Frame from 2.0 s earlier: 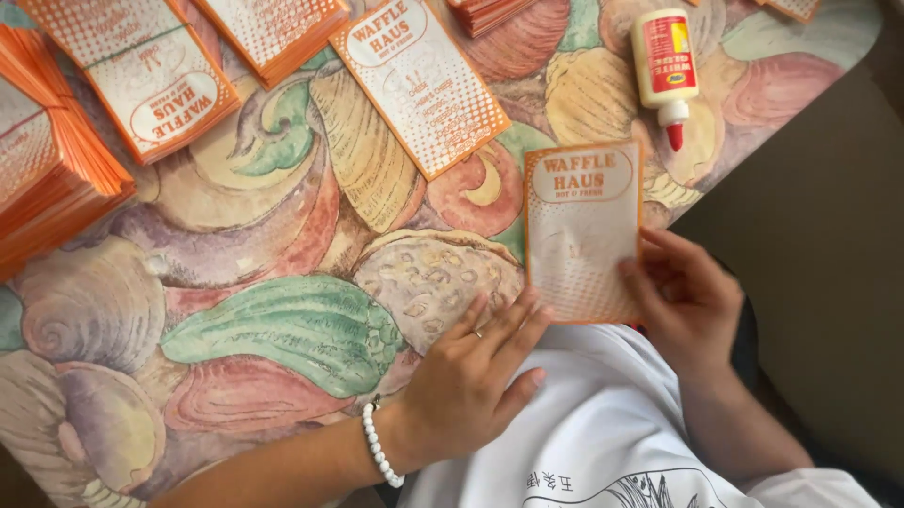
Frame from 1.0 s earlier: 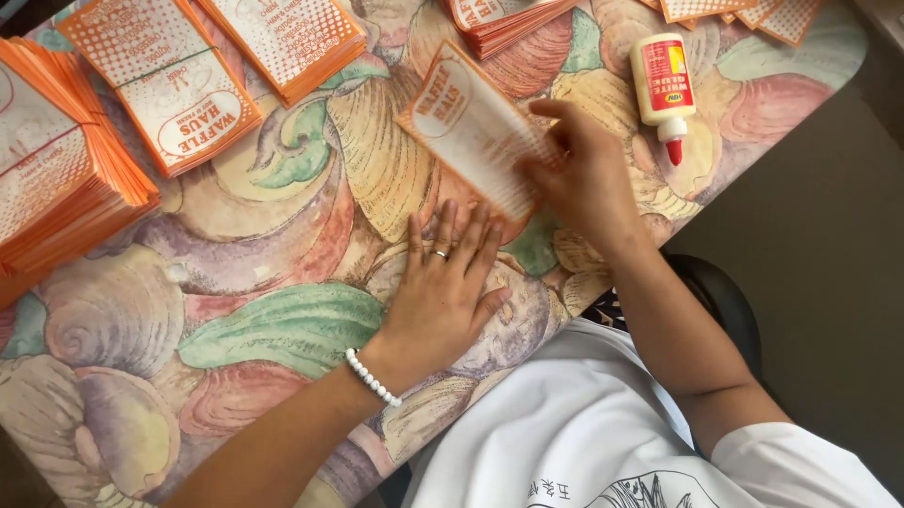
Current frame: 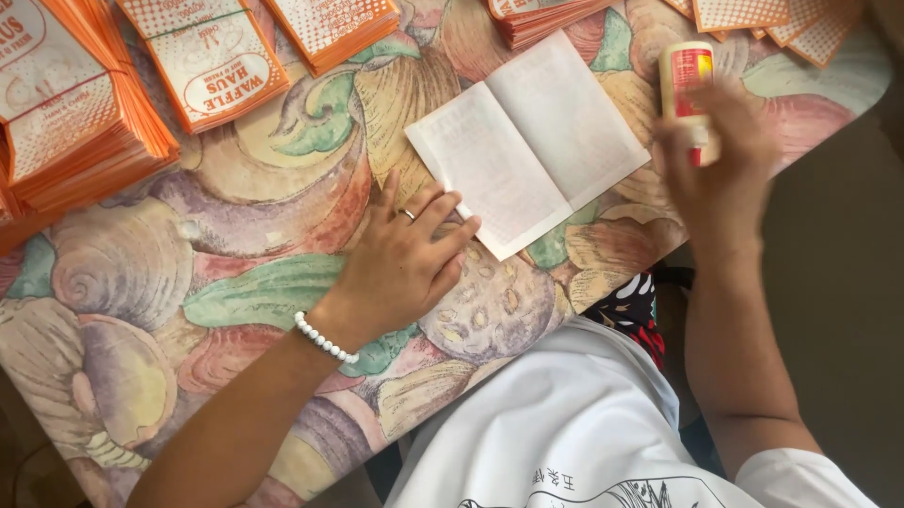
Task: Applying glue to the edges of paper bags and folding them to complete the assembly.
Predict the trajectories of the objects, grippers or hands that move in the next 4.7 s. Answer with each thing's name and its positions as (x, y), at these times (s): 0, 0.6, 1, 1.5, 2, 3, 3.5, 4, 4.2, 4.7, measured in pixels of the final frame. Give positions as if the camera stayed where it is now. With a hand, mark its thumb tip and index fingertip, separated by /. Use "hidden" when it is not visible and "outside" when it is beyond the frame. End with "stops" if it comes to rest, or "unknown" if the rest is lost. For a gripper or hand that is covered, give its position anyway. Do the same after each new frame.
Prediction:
white glue bottle with red tip: (689, 92) (732, 80) (671, 152) (591, 248) (643, 216) (607, 236) (651, 207) (748, 171) (736, 177) (608, 259)
orange and white Waffle Haus paper bag: (527, 144) (527, 144) (527, 144) (527, 144) (527, 144) (527, 144) (527, 144) (494, 173) (506, 167) (505, 166)
left hand: (462, 257)/(477, 222) (496, 243)/(509, 197) (496, 265)/(505, 210) (500, 266)/(511, 206) (499, 265)/(513, 206) (494, 259)/(512, 206) (496, 259)/(514, 207) (522, 271)/(531, 219) (554, 242)/(571, 199) (506, 266)/(527, 219)
right hand: (664, 119)/(689, 89) (738, 72)/(715, 71) unknown

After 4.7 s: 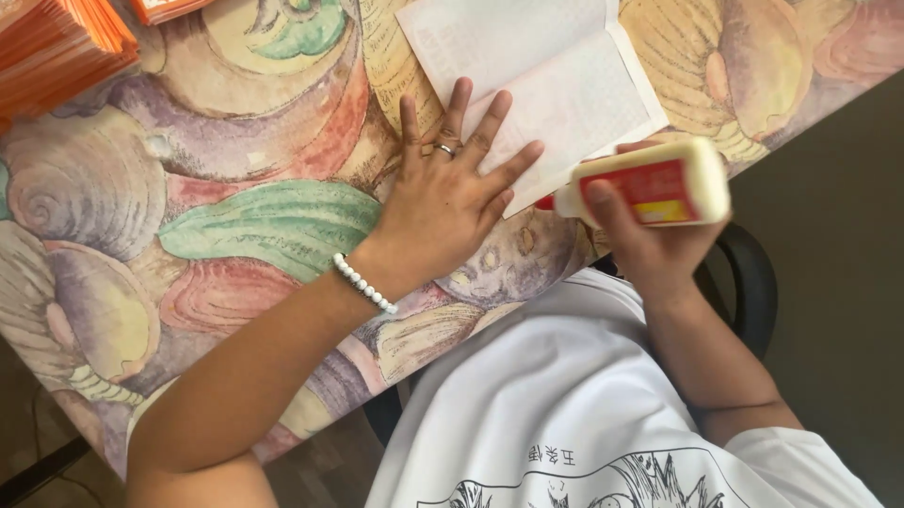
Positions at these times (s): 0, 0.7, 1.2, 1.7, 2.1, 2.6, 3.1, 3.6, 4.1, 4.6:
white glue bottle with red tip: (643, 188) (582, 199) (724, 133) (767, 102) (781, 92) (827, 43) (795, 6) stops
orange and white Waffle Haus paper bag: (534, 73) (534, 73) (534, 73) (534, 73) (534, 73) (534, 73) (530, 113) (621, 41) (575, 147) (654, 85)
left hand: (518, 199)/(546, 144) (514, 199)/(543, 145) (512, 199)/(545, 142) (511, 201)/(546, 143) (512, 199)/(547, 141) (501, 207)/(531, 161) (479, 214)/(505, 193) outside/(422, 38) (544, 119)/(555, 138) (591, 129)/(587, 49)
right hand: (599, 175)/(628, 158) (559, 186)/(586, 172) (702, 108)/(725, 105) (745, 82)/(779, 81) (755, 80)/(795, 84) (782, 38)/(796, 41) (560, 91)/outside (674, 84)/outside (772, 66)/outside (693, 66)/outside

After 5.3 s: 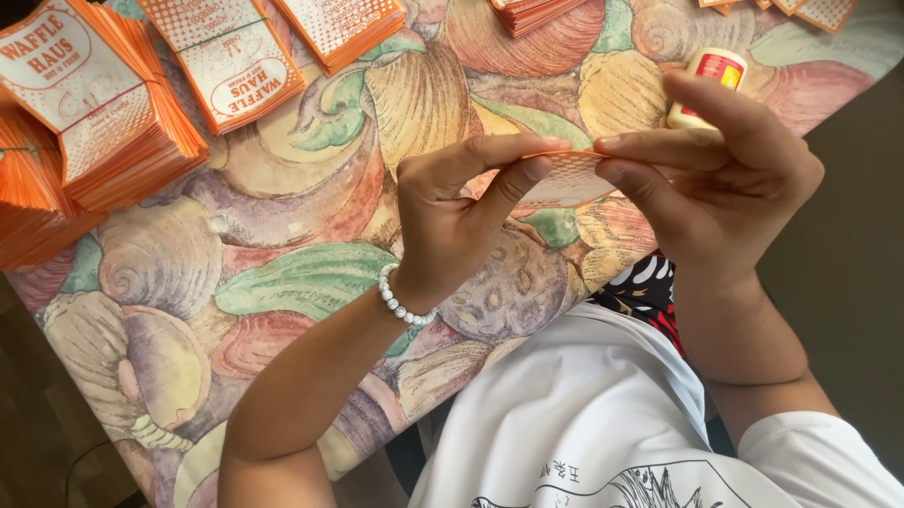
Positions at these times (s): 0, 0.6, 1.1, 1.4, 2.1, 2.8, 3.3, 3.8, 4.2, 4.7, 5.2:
orange and white Waffle Haus paper bag: (558, 176) (557, 180) (551, 127) (586, 186) (590, 179) (583, 192) (554, 195) (577, 146) (671, 55) outside outside
left hand: (546, 163)/(549, 145) (540, 179)/(550, 170) (440, 116)/(459, 81) (528, 143)/(529, 131) (518, 142)/(517, 139) (515, 153)/(516, 154) (497, 146)/(493, 136) (484, 134)/(484, 124) (534, 167)/(525, 135) outside (678, 4)/outside
right hand: (601, 159)/(674, 81) (564, 193)/(579, 171) (604, 176)/(634, 104) (626, 185)/(644, 85) (643, 139)/(664, 100) (672, 132)/(679, 136) (527, 165)/(560, 144) (725, 155)/(694, 133) (670, 104)/(705, 52) outside outside

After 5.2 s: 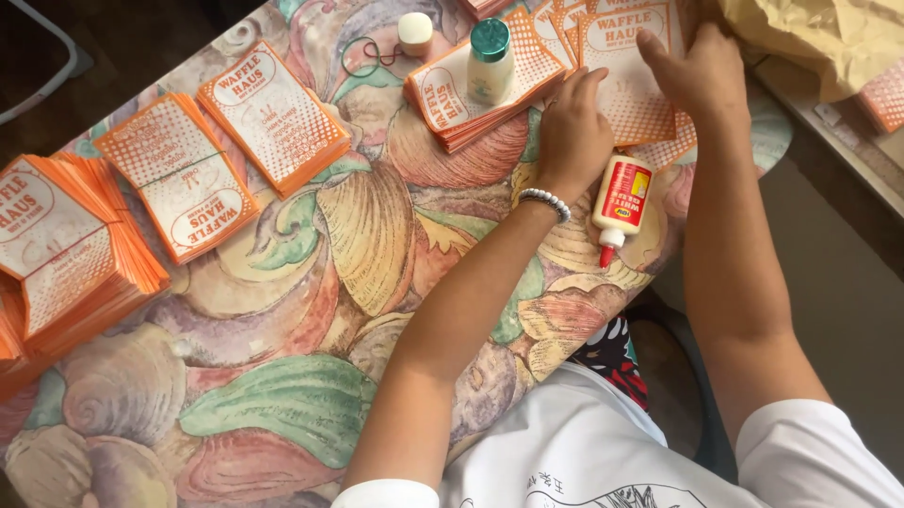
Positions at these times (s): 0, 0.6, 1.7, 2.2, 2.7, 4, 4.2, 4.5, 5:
loose bunch of Waffle Haus paper bags: (621, 59) (621, 59) (613, 59) (569, 58) (375, 173) (396, 164) (389, 173) (353, 176) (382, 186)
left hand: (594, 113)/(604, 70) (584, 113)/(599, 78) (583, 115)/(591, 73) (367, 142)/(341, 97) (353, 219)/(287, 168) (382, 216)/(331, 174) (353, 206)/(346, 209) (327, 198)/(321, 175) (373, 222)/(329, 190)
right hand: (644, 31)/(684, 55) (618, 49)/(686, 44) (605, 41)/(617, 36) (594, 38)/outside (377, 187)/(378, 143) (448, 123)/(435, 124) (473, 104)/(459, 134) (585, 52)/(581, 70) (480, 115)/(407, 107)

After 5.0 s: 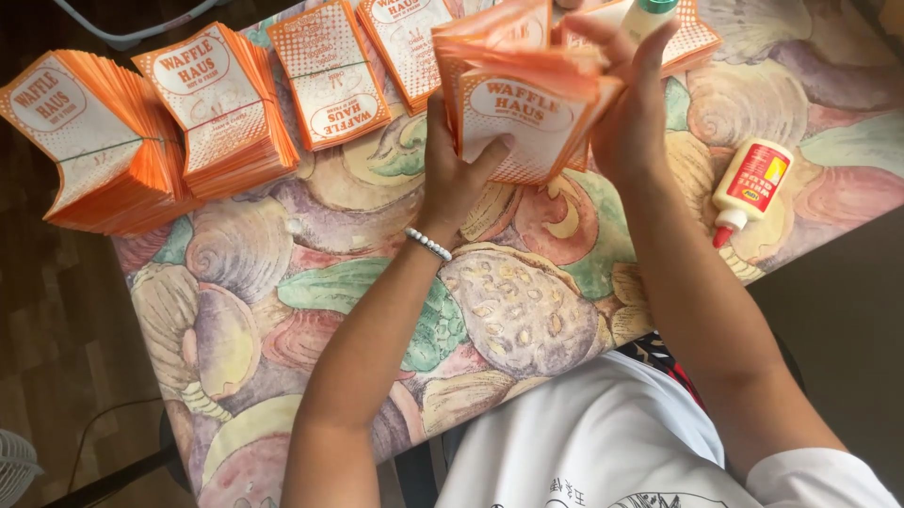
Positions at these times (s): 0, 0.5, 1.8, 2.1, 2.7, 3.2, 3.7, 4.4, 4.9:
loose bunch of Waffle Haus paper bags: (525, 106) (509, 121) (496, 143) (504, 144) (494, 130) (512, 132) (504, 134) stops
left hand: (509, 138)/(475, 100) (495, 135)/(488, 119) (483, 171)/(475, 155) (485, 166)/(476, 139) (471, 160)/(440, 125) (479, 165)/(457, 130) (473, 160)/(465, 132) (481, 165)/(477, 143) (474, 163)/(476, 144)
right hand: (664, 32)/(574, 30) (618, 58)/(607, 58) (596, 110)/(582, 131) (622, 80)/(607, 104) (659, 65)/(662, 68) (522, 155)/(534, 136) (644, 69)/(634, 87) (518, 159)/(530, 129) (687, 55)/(674, 76)

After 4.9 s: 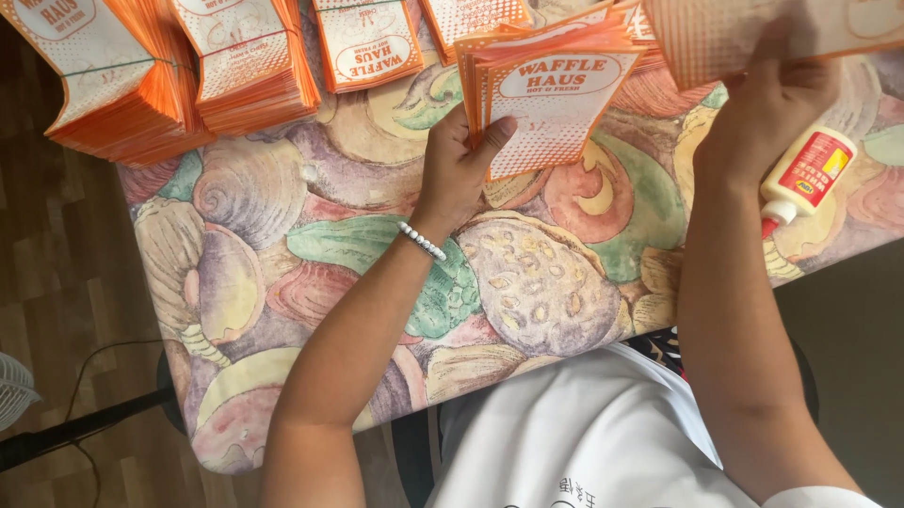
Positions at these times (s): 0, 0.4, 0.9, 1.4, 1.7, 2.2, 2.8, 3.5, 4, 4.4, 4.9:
left hand: (511, 122)/(513, 103) (513, 120)/(505, 91) (504, 114)/(506, 107) (513, 120)/(509, 97) (507, 116)/(503, 98) (508, 117)/(499, 102) (509, 118)/(485, 88) (510, 121)/(501, 97) (515, 123)/(503, 105) (511, 121)/(492, 86) (514, 124)/(509, 105)
right hand: (763, 21)/(742, 46) (558, 131)/(582, 88) (784, 19)/(781, 45) (555, 115)/(590, 72) (679, 46)/(685, 63) (555, 168)/(587, 64) (740, 47)/(750, 53) (615, 78)/(637, 111) (553, 121)/(579, 87) (793, 22)/(811, 34) (567, 102)/(598, 68)

